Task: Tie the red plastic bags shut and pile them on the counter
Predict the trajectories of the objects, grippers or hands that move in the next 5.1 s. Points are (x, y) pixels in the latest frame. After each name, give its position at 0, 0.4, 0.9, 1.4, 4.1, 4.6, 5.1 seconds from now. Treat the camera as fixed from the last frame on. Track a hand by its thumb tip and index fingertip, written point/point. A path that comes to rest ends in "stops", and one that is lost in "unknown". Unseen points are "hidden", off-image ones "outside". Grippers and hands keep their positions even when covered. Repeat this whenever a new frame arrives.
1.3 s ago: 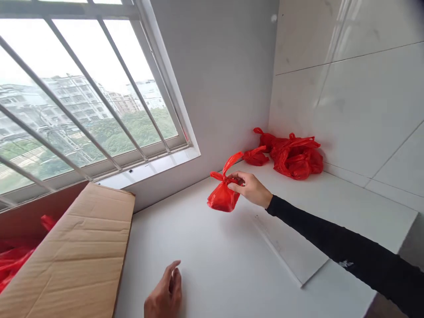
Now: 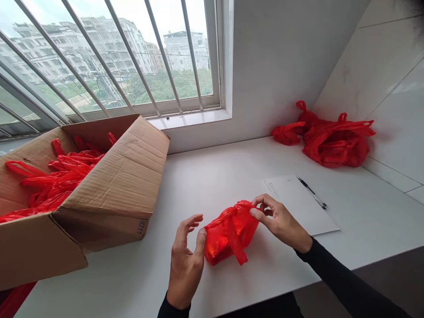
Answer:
small red plastic bag: (230, 233) (240, 228) (240, 233) (239, 236) (234, 261) (234, 260) (242, 246)
left hand: (207, 227)/(203, 217) (237, 243)/(238, 238) (224, 237)/(224, 233) (206, 229)/(204, 228) (219, 258)/(214, 249) (214, 249)/(218, 239) (220, 241)/(227, 230)
right hand: (250, 210)/(252, 209) (251, 224)/(243, 214) (264, 227)/(258, 219) (272, 221)/(262, 216) (246, 225)/(244, 240) (245, 230)/(246, 241) (246, 223)/(239, 228)

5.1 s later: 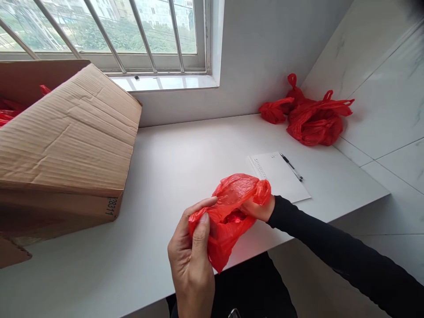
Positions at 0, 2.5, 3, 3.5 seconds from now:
small red plastic bag: (227, 219) hidden (224, 226) (221, 227)

